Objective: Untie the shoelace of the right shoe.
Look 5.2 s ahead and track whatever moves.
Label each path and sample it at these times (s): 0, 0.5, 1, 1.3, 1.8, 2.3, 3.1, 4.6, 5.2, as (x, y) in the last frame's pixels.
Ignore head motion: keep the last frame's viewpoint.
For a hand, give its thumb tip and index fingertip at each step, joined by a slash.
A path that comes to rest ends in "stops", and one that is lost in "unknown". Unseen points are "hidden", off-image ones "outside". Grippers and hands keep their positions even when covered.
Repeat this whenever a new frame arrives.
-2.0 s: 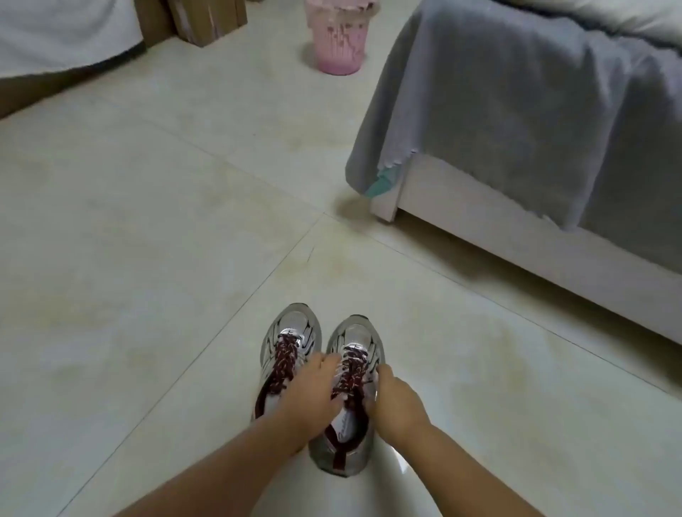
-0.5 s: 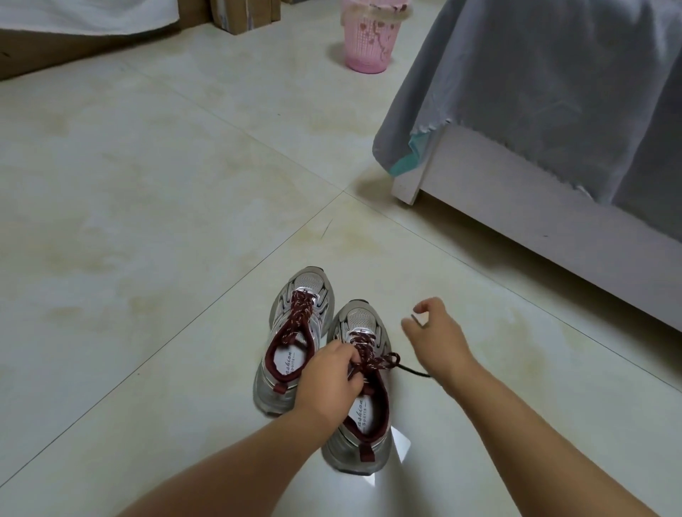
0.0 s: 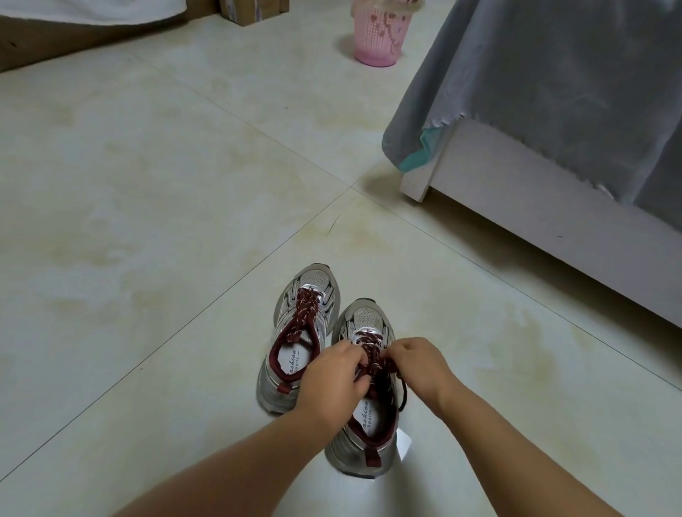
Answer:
silver sneaker with maroon trim: (364, 388) (364, 390) (361, 390) (364, 390) (362, 393) (373, 389) (365, 406) stops
maroon speckled shoelace: (382, 362) (367, 352) (400, 344) (391, 366) (375, 356) (376, 358) (372, 366) (369, 382) (385, 377)
left hand: (370, 365)/(368, 351) (368, 372)/(361, 361) (366, 366)/(360, 357) (366, 384)/(369, 368) (368, 375)/(377, 374) (367, 350)/(361, 359) (335, 346)/(336, 342) (366, 400)/(357, 389) (369, 403)/(354, 389)
right hand: (386, 349)/(387, 368) (370, 367)/(372, 374) (444, 295)/(441, 296) (410, 337)/(403, 307) (379, 373)/(378, 365) (393, 368)/(399, 376) (374, 376)/(393, 394) (358, 379)/(364, 381) (389, 320)/(392, 330)

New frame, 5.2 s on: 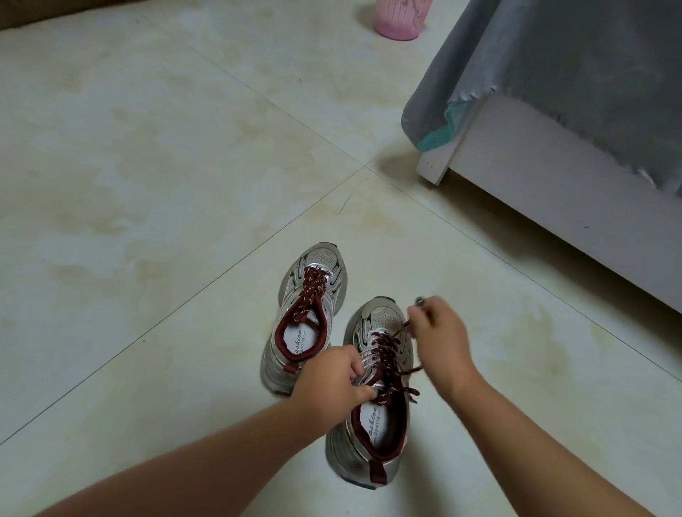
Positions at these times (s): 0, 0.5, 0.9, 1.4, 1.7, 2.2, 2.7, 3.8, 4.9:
maroon speckled shoelace: (396, 362) (392, 366) (385, 363) (391, 365) (389, 356) (398, 355) (409, 348) (385, 349) (376, 358)
right hand: (403, 305)/(405, 315) (406, 375)/(409, 385) (397, 369)/(397, 376) (398, 360)/(413, 375) (391, 359)/(403, 383) (421, 347)/(431, 367) (448, 346)/(452, 363) (383, 353)/(374, 342) (362, 351)/(368, 347)

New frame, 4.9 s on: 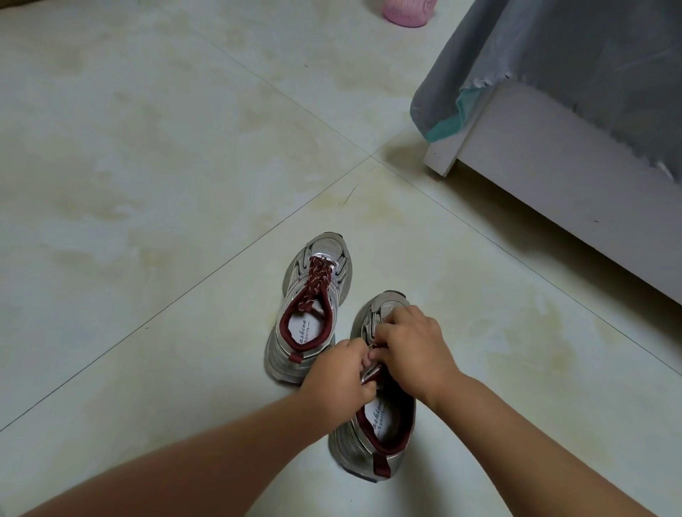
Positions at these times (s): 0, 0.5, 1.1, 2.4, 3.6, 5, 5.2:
maroon speckled shoelace: (380, 350) (417, 336) (397, 335) (399, 333) (396, 322) (403, 345) (381, 339)
right hand: (366, 342)/(372, 338) (495, 267)/(485, 277) (402, 363)/(407, 372) (407, 348)/(416, 371) (394, 344)/(383, 342) (432, 305)/(425, 307) (370, 339)/(367, 336)

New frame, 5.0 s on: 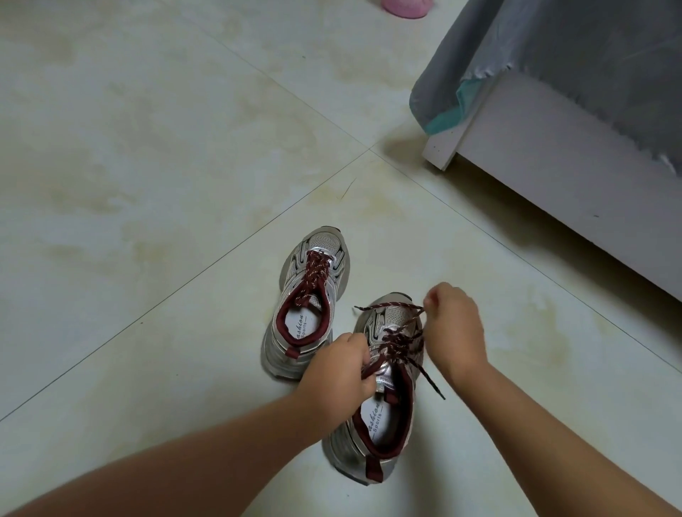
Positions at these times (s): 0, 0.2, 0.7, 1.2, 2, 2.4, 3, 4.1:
maroon speckled shoelace: (403, 340) (380, 334) (391, 326) (408, 330) (397, 336) (398, 336) (401, 340) (417, 332)
right hand: (432, 299)/(425, 302) (369, 334)/(367, 331) (374, 333)/(382, 344) (432, 322)/(445, 318) (399, 354)/(411, 369) (409, 349)/(417, 358) (418, 344)/(426, 361) (462, 325)/(463, 347)

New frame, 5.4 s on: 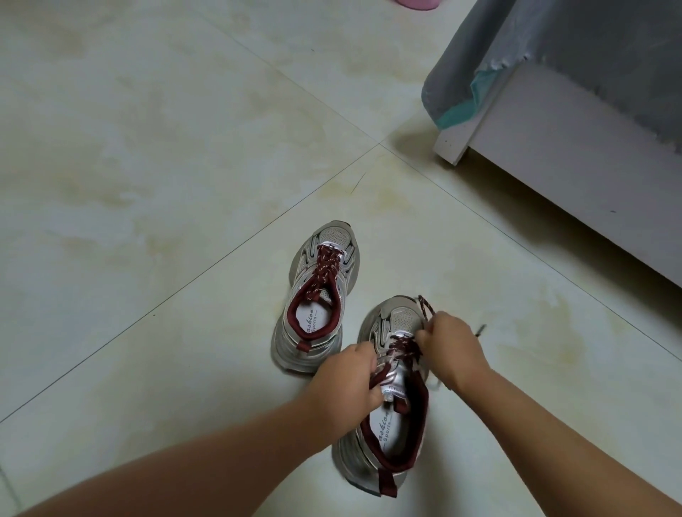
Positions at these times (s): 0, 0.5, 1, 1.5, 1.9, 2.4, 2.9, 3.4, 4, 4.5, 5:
silver sneaker with maroon trim: (387, 394) (386, 397) (386, 398) (388, 398) (386, 398) (386, 397) (387, 398) (381, 405) (381, 433) (383, 439) (380, 442)
maroon speckled shoelace: (410, 339) (423, 335) (425, 335) (410, 344) (433, 328) (407, 322) (412, 337) (407, 339) (408, 362) (417, 372) (414, 372)
left hand: (376, 381)/(371, 370) (377, 382)/(371, 369) (377, 382)/(372, 371) (377, 382)/(372, 371) (377, 383)/(373, 370) (377, 382)/(372, 369) (375, 382)/(369, 372) (374, 393)/(370, 373) (369, 409)/(362, 392) (372, 411)/(367, 391) (371, 418)/(363, 406)
right hand: (425, 331)/(430, 342) (450, 297)/(454, 302) (467, 277)/(466, 288) (415, 304)/(415, 304) (475, 289)/(469, 306) (390, 336)/(395, 340) (433, 308)/(434, 306) (412, 367)/(419, 379) (439, 363)/(437, 366) (418, 386)/(443, 423) (410, 387)/(421, 424)

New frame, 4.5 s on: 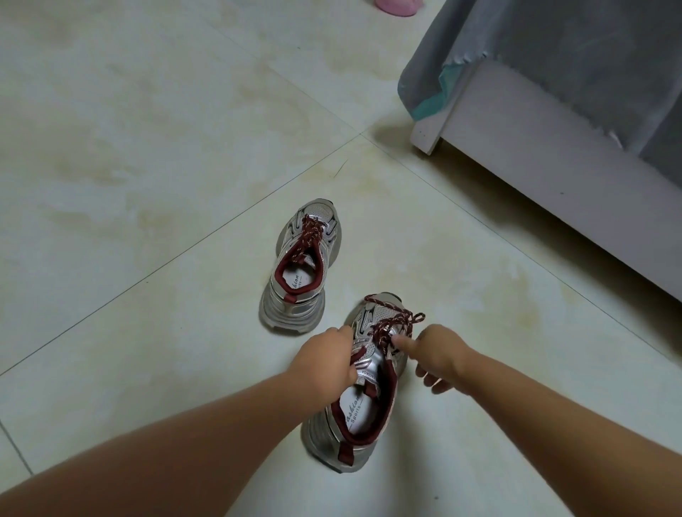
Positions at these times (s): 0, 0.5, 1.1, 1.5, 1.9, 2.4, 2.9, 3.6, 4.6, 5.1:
maroon speckled shoelace: (391, 323) (388, 323) (385, 324) (388, 319) (380, 323) (381, 323) (392, 324) (392, 321) (409, 322) (414, 322)
left hand: (351, 357)/(347, 342) (350, 363)/(343, 351) (348, 364)/(342, 352) (349, 362)/(343, 351) (351, 364)/(344, 351) (343, 363)/(339, 353) stops
right hand: (392, 335)/(413, 364) (385, 335)/(394, 367) (393, 339)/(393, 362) (389, 339)/(398, 344) (398, 321)/(395, 314) (393, 321)/(395, 331) (425, 309)/(428, 322) (384, 338)/(394, 359) (453, 319)/(485, 315) (383, 356)/(375, 344)

